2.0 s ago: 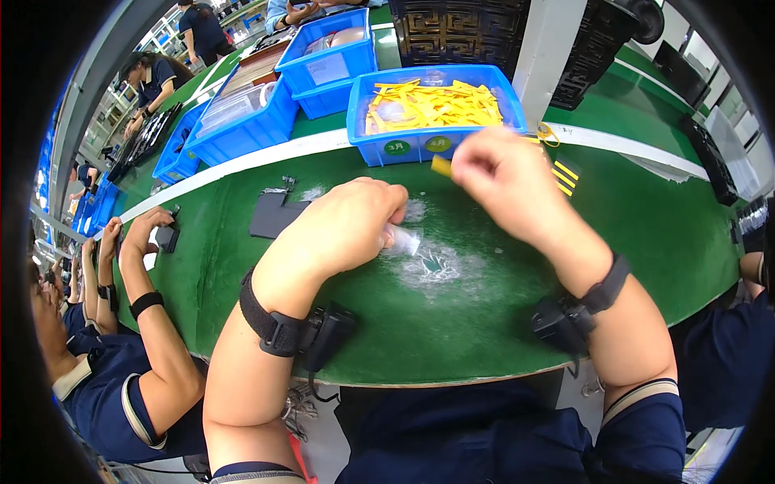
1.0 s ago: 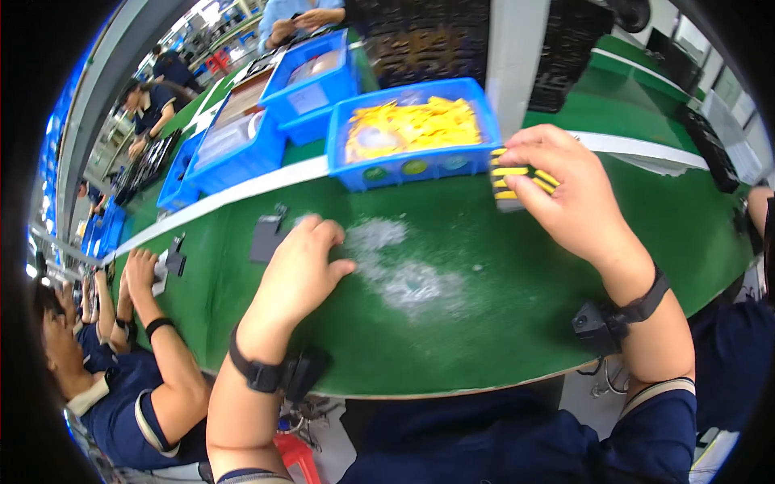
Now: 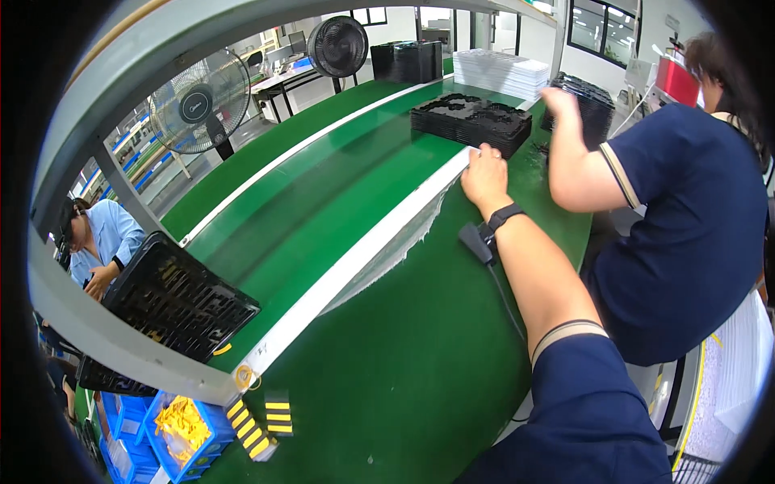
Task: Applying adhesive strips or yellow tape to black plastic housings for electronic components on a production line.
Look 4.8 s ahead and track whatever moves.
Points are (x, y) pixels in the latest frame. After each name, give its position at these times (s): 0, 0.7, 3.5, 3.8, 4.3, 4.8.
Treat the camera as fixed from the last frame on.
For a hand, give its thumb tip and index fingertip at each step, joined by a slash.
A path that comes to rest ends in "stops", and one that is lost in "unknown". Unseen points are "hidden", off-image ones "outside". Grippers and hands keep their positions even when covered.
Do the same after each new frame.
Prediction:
stack of black plastic trays: (470, 123) (443, 176) hidden hidden hidden hidden
stack of black L-shaped housings: hidden (567, 161) hidden (535, 149) (340, 447) outside
right hand: (472, 167)/(475, 157) (487, 221)/(479, 205) (546, 144)/(558, 142) (543, 151)/(548, 156) (375, 441)/(347, 415) (264, 444)/(264, 422)

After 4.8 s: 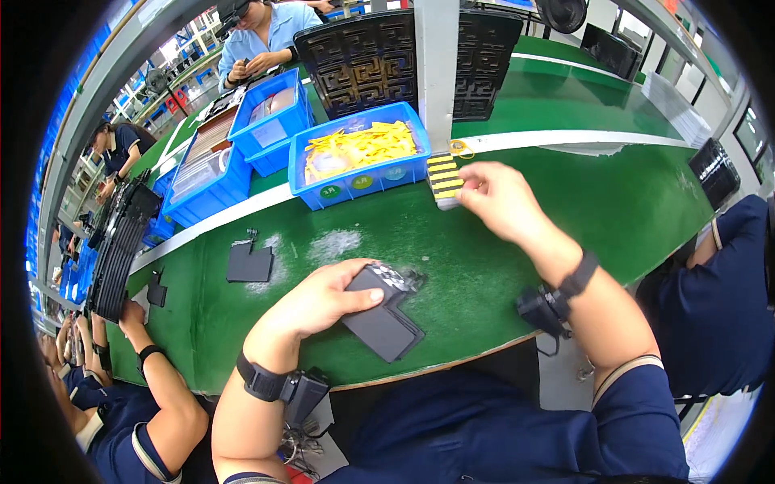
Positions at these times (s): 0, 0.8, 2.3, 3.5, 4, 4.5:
yellow and black adhesive strip sheet: (444, 179) (377, 163) (393, 196) (378, 230) (389, 253) (408, 187)
black L-shaped housing: (383, 313) (385, 304) (383, 276) (362, 253) (346, 247) (354, 240)
left hand: (382, 295)/(388, 270) (354, 226)/(349, 200) (382, 257)/(384, 240) (349, 230)/(346, 209) (342, 226)/(340, 205) (347, 228)/(346, 202)
right hand: (455, 197)/(460, 184) (382, 177)/(396, 189) (380, 210)/(375, 192) (380, 220)/(374, 204) (380, 225)/(373, 218) (389, 202)/(384, 190)

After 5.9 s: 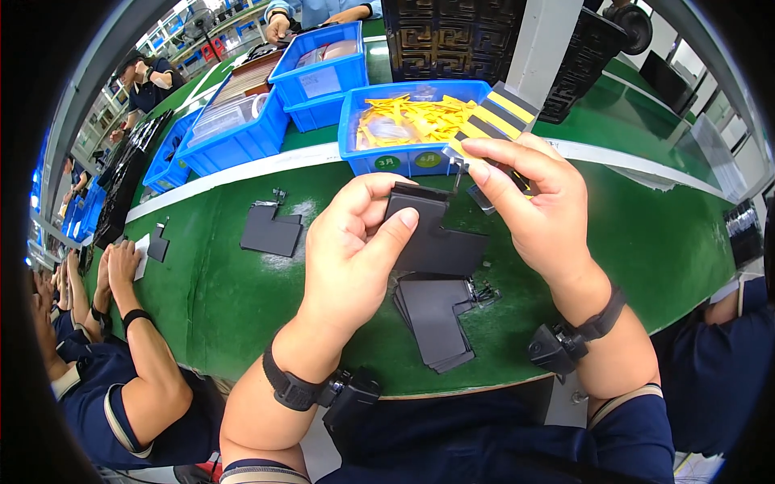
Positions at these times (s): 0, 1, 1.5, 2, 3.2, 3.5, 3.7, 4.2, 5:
yellow and black adhesive strip sheet: (494, 123) (467, 148) (453, 177) (465, 170) (466, 202) (472, 188) (453, 187) (444, 237) (454, 190)
black L-shaped housing: (434, 236) (272, 225) stops
black L-shaped housing: (436, 316) (436, 316) (436, 316) (454, 308) (436, 267) (442, 268) (433, 258) (417, 251) (429, 241)
left hand: (415, 214)/(412, 184) (260, 183)/(260, 166) (417, 215)/(412, 182) (451, 323)/(449, 251) (421, 229)/(422, 204) (430, 236)/(428, 213) (415, 221)/(411, 197) (408, 215)/(407, 188) (415, 212)/(411, 179)
right hand: (475, 173)/(470, 154) (474, 171)/(491, 114) (446, 198)/(472, 119) (463, 181)/(469, 169) (457, 210)/(450, 193) (444, 216)/(453, 193) (450, 211)/(459, 189) (460, 217)/(460, 208) (461, 201)/(466, 191)

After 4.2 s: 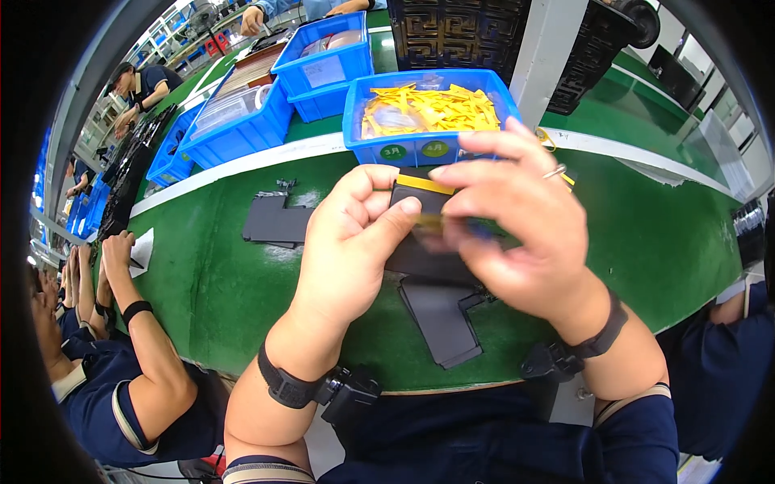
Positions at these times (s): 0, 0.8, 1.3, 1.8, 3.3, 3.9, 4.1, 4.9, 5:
yellow and black adhesive strip sheet: (454, 227) (464, 179) (514, 110) (506, 120) (452, 196) (475, 178) (471, 185) (468, 193) (467, 193)
black L-shaped housing: (426, 242) (438, 232) (427, 219) (443, 225) (278, 219) stops
black L-shaped housing: (441, 317) (441, 317) (441, 317) (441, 317) (441, 317) (464, 309) (446, 279) (453, 262) (453, 263)
left hand: (416, 205)/(416, 177) (424, 202)/(419, 168) (411, 190)/(407, 167) (419, 200)/(416, 171) (411, 208)/(416, 181) (468, 320)/(468, 252) (450, 251)/(446, 221) (444, 226)/(440, 202) (440, 228)/(437, 198)
right hand: (471, 207)/(471, 197) (472, 191)/(478, 180) (507, 127)/(506, 116) (486, 168)/(477, 140) (455, 196)/(452, 151) (467, 179)/(467, 164) (468, 192)/(463, 172) (455, 208)/(463, 190) (454, 208)/(465, 192)

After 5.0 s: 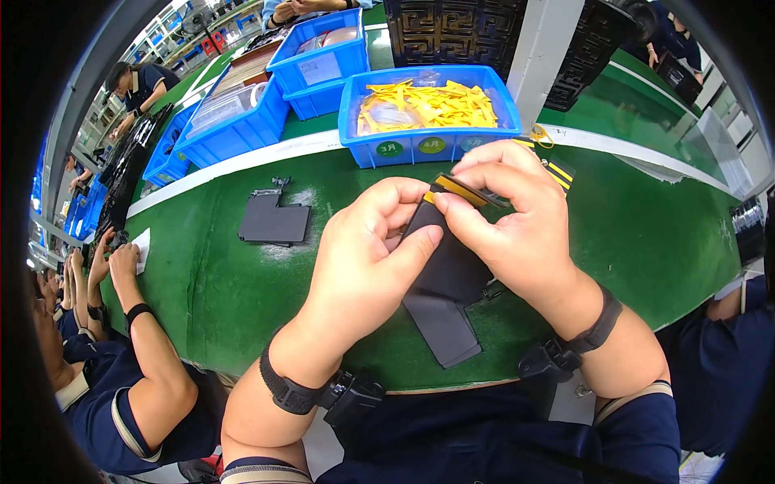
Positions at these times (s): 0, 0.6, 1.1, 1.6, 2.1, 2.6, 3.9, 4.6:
yellow and black adhesive strip sheet: (463, 190) (469, 178) (448, 202) (464, 162) (472, 162) (516, 99) (462, 154) (459, 165)
black L-shaped housing: (448, 260) (436, 241) (445, 251) (432, 225) (442, 229) (424, 222) (280, 210) (273, 214)
left hand: (436, 226)/(432, 196) (415, 212)/(413, 181) (433, 225)/(426, 172) (415, 201)/(406, 163) (430, 211)/(420, 171) (411, 198)/(404, 168) (261, 165)/(258, 143) (384, 222)/(376, 199)
right hand: (450, 205)/(461, 189) (484, 192)/(481, 184) (457, 212)/(462, 194) (464, 190)/(469, 170) (464, 186)/(468, 167) (507, 123)/(508, 103) (461, 169)/(453, 120) (465, 169)/(466, 159)

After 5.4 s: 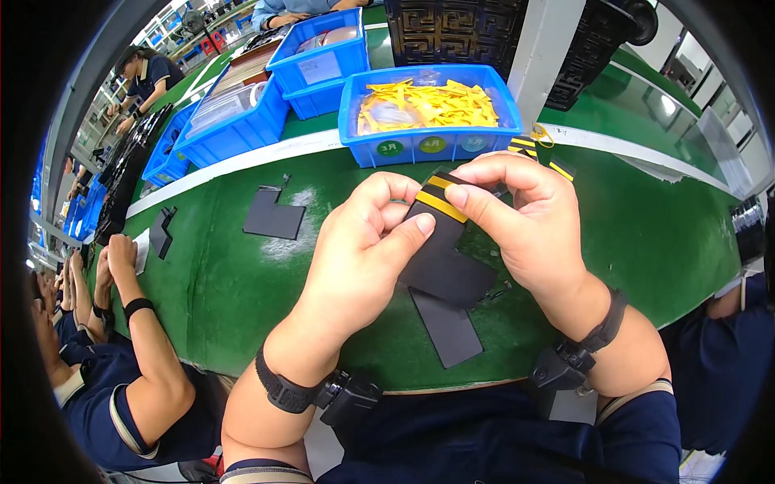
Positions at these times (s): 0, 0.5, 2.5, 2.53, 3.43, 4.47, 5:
yellow and black adhesive strip sheet: (444, 196) (446, 191) (445, 192) (444, 190) (447, 152) (501, 99) hidden
black L-shaped housing: (446, 260) (447, 257) (426, 222) (423, 220) (425, 217) (414, 209) (417, 220)
left hand: (426, 218)/(425, 203) (427, 218)/(428, 195) (415, 203)/(406, 170) (411, 200)/(401, 168) (408, 195)/(399, 162) (397, 190)/(390, 164) (400, 193)/(393, 164)
right hand: (453, 195)/(453, 179) (459, 193)/(462, 180) (456, 200)/(462, 190) (451, 208)/(457, 198) (456, 169)/(464, 157) (489, 116)/(494, 108) (441, 191)/(435, 173)

